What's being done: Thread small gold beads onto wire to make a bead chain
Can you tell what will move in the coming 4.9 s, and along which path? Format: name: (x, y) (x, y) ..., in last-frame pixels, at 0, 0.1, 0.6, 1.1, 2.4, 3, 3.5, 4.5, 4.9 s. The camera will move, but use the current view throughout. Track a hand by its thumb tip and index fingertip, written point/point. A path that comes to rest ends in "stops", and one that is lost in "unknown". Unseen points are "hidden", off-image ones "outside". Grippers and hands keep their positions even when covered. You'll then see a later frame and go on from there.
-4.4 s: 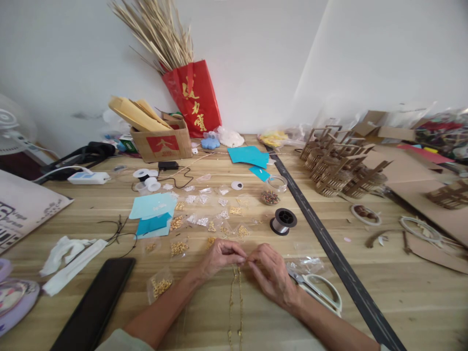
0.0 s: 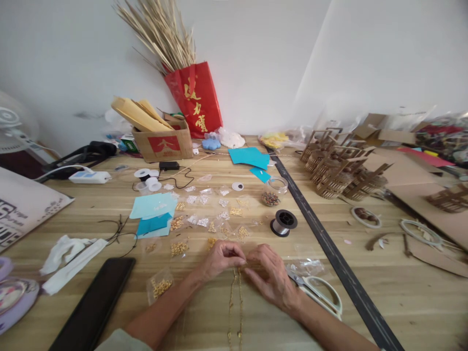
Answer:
left hand: (248, 263)/(244, 265) (248, 264)/(244, 265) (248, 264)/(244, 265) (248, 264)/(244, 265) (247, 258)/(243, 259) (248, 259)/(245, 261) (244, 249)/(243, 254) (238, 241)/(238, 247) (237, 241)/(237, 247)
right hand: (247, 269)/(246, 264) (247, 268)/(245, 265) (249, 268)/(247, 268) (250, 267)/(247, 270) (261, 250)/(257, 253) (248, 261)/(249, 264) (257, 251)/(258, 255) (266, 235)/(267, 238) (253, 252)/(250, 255)

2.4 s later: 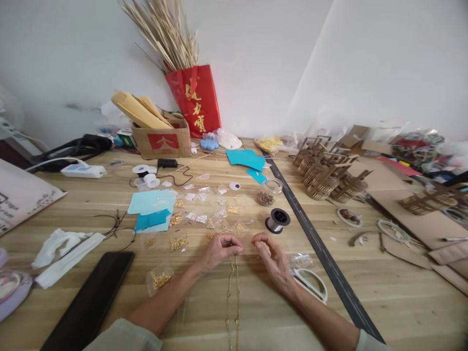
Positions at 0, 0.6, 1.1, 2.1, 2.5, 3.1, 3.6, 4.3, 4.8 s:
left hand: (246, 250)/(241, 252) (246, 251)/(243, 254) (243, 242)/(242, 247) (237, 234)/(236, 241) (236, 235)/(236, 241) (245, 250)/(242, 256) (243, 247)/(239, 256) (243, 247)/(240, 256) (240, 244)/(237, 253)
right hand: (258, 243)/(254, 246) (246, 253)/(246, 256) (254, 244)/(255, 248) (262, 230)/(263, 232) (250, 246)/(247, 248) (247, 252)/(247, 254) (268, 236)/(266, 238) (280, 254)/(279, 257) (275, 245)/(273, 249)

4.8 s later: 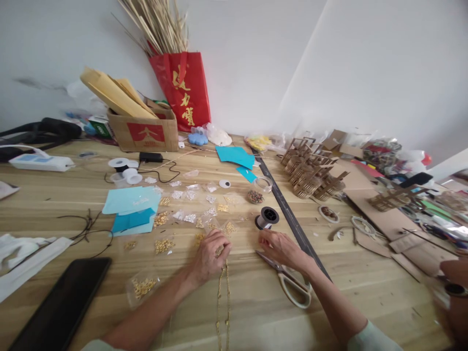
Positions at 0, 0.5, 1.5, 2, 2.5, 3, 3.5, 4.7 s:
right hand: (265, 244)/(263, 248) (262, 235)/(261, 240) (268, 249)/(270, 255) (265, 251)/(263, 241) (254, 244)/(250, 240) (248, 243)/(246, 248) (246, 245)/(243, 248) (244, 247)/(240, 250)

